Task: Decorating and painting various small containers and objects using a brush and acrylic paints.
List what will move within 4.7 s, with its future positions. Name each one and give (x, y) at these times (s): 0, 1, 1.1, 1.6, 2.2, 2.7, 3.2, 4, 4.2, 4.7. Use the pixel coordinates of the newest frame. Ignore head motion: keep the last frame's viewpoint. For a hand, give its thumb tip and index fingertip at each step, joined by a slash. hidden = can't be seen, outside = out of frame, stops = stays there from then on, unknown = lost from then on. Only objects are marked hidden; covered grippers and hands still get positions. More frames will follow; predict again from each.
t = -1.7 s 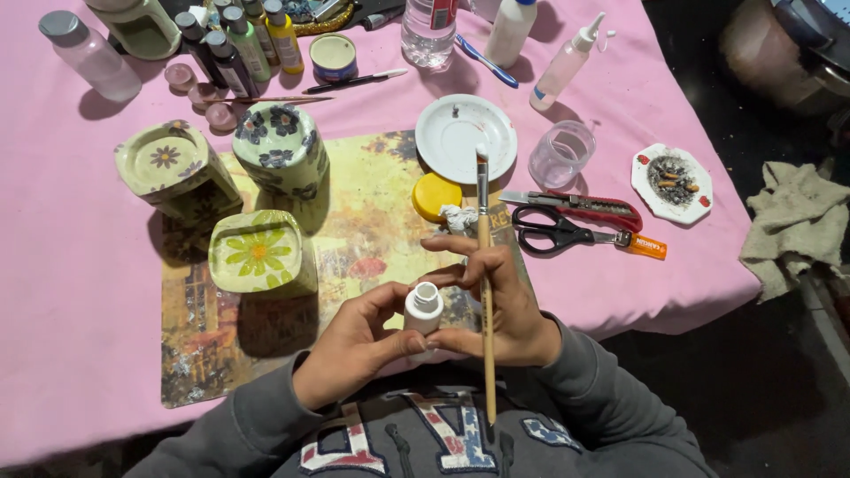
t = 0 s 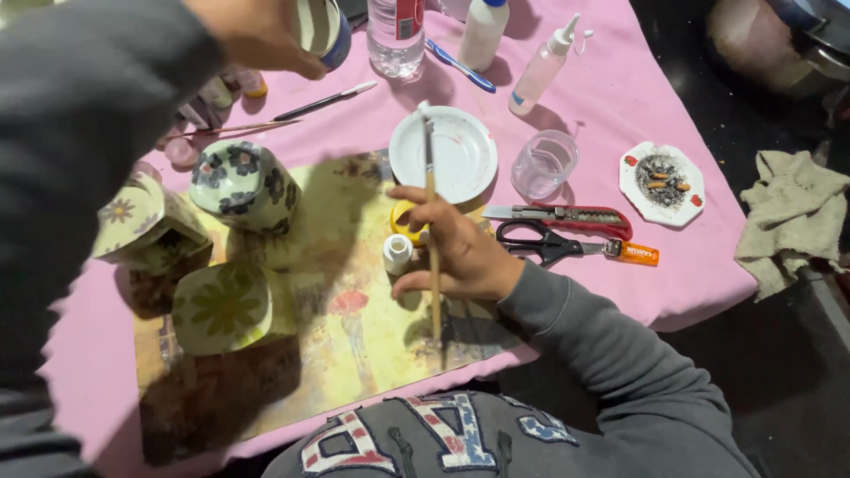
wooden-handled flat paintbrush: (433, 239) (477, 400) (434, 386) (450, 371) (557, 410) (615, 403) (600, 400) (598, 405) (605, 399) (599, 406)
small white paint bottle: (397, 255) (386, 283) stops
small blue tin can: (319, 32) (367, 412) (367, 441) (361, 444) (371, 406) (355, 410) (370, 389) (366, 397) (366, 397) (372, 393)
left hand: (312, 89)/(281, 37) (364, 410)/(400, 334) (379, 432)/(412, 340) (384, 477)/(396, 337) (337, 382)/(377, 306) (319, 413)/(394, 344) (365, 415)/(390, 318) (382, 428)/(390, 323) (348, 409)/(392, 334) (362, 382)/(395, 321)
right hand: (401, 291)/(412, 221) outside/(456, 378) (390, 464)/(424, 365) (418, 420)/(438, 311) (576, 435)/(566, 381) (615, 421)/(584, 381) (597, 428)/(574, 377) (599, 427)/(562, 384) (590, 403)/(574, 366) (568, 407)/(571, 377)

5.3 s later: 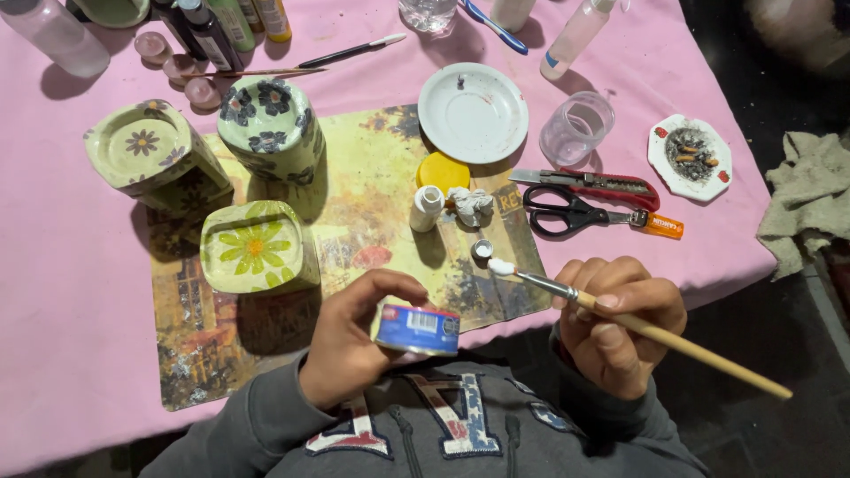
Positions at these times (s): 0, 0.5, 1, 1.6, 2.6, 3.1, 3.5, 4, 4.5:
wooden-handled flat paintbrush: (635, 325) (636, 327) (637, 334) (617, 314) (590, 346) (603, 328) (606, 331) (607, 325) (617, 319)
small blue tin can: (417, 329) (419, 307) (415, 310) (415, 311) (409, 311) (411, 311) (411, 313) (411, 318) (414, 329)
left hand: (431, 346)/(422, 296) (414, 321)/(392, 280) (417, 323)/(390, 290) (410, 324)/(383, 292) (422, 323)/(367, 293) (417, 325)/(369, 288) (420, 327)/(368, 288) (425, 335)/(368, 289) (428, 349)/(372, 292)
right hand: (608, 335)/(609, 303) (577, 322)/(565, 305) (554, 314)/(549, 305) (558, 303)/(550, 297) (544, 343)/(534, 319) (554, 338)/(538, 316) (553, 342)/(538, 318) (569, 337)/(546, 313) (575, 332)/(553, 306)

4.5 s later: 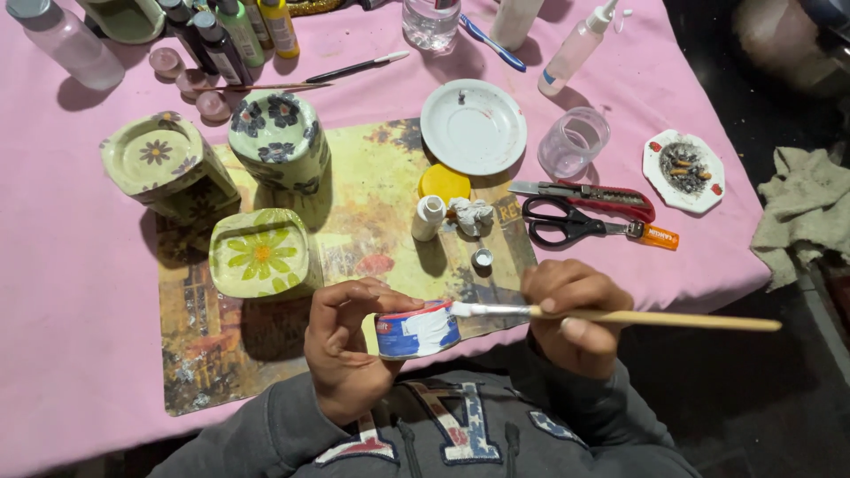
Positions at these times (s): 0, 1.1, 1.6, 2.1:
wooden-handled flat paintbrush: (614, 317) (612, 318) (594, 321) (605, 326)
left hand: (429, 349)/(374, 293) (415, 332)/(367, 278) stops

